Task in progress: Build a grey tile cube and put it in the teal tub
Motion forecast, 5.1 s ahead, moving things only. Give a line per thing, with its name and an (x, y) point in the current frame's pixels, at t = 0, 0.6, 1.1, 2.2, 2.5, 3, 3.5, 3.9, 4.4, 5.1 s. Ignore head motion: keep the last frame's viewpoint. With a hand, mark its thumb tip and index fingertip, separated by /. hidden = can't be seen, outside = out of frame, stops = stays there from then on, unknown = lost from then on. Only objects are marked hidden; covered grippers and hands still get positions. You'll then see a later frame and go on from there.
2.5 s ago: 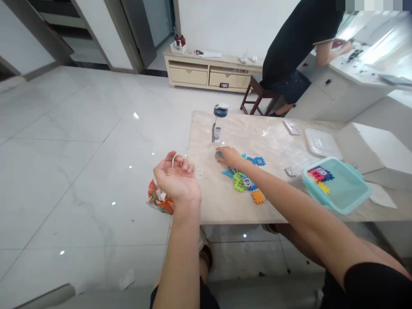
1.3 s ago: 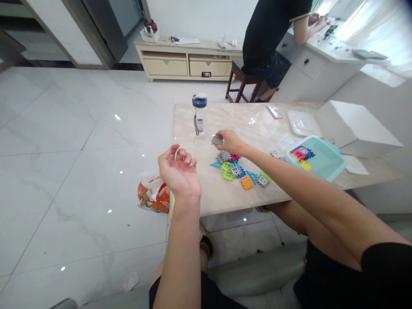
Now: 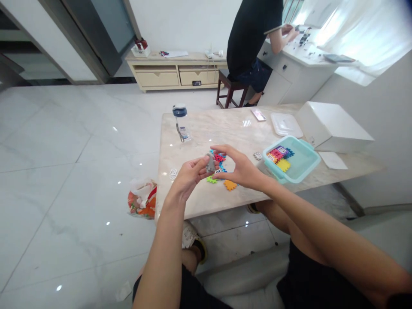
grey tile stack: (209, 166) (163, 156) (165, 154) (184, 155) (222, 166) (235, 163) (232, 168) (227, 169) (227, 169) (222, 171)
grey tile: hidden (211, 162) (211, 157) (212, 145) (237, 156) (240, 161) hidden hidden hidden hidden
left hand: (210, 154)/(213, 159) (148, 148)/(163, 148) (151, 146)/(165, 147) (177, 147)/(187, 148) (219, 156)/(224, 159) (233, 154)/(238, 160) (228, 161)/(230, 165) (224, 160)/(231, 166) (228, 161)/(232, 166) (226, 161)/(227, 167)
right hand: (214, 174)/(211, 149) (214, 167)/(207, 160) (208, 160)/(211, 154) (213, 153)/(209, 142) (236, 168)/(232, 151) (237, 171)/(233, 156) (225, 178)/(219, 160) (223, 180)/(217, 164) (221, 181)/(215, 162) (217, 179)/(214, 163)

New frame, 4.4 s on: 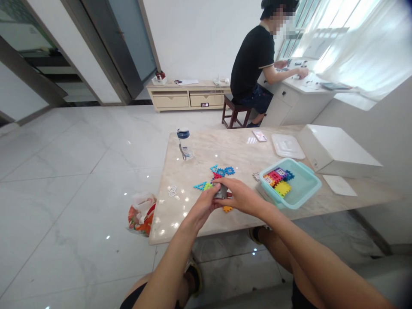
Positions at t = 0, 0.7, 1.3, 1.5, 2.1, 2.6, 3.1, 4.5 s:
grey tile stack: (221, 191) (218, 193) (204, 183) (194, 178) (200, 182) (221, 189) (221, 193) (226, 194)
grey tile with white insert: (216, 193) (216, 193) (216, 193) (216, 193) (216, 190) (223, 188) hidden hidden
left hand: (222, 184)/(227, 188) (220, 183)/(223, 189) (199, 174)/(204, 179) (192, 170)/(200, 174) (197, 175)/(203, 179) (221, 181)/(227, 186) (221, 184)/(227, 189) (220, 184)/(229, 187)
right hand: (215, 203)/(210, 184) (213, 200)/(210, 184) (218, 192)/(218, 175) (223, 197)/(218, 185) (218, 196)/(215, 186) (226, 196)/(223, 182) (219, 203)/(217, 185) (220, 205)/(218, 187)

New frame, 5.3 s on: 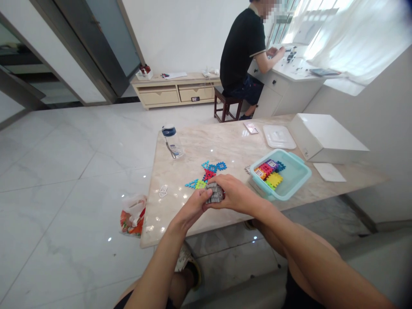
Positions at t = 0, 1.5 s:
grey tile stack: (214, 193) (282, 163)
left hand: (213, 191)/(219, 193) (207, 180)/(213, 180)
right hand: (207, 206)/(206, 188) (279, 171)/(285, 164)

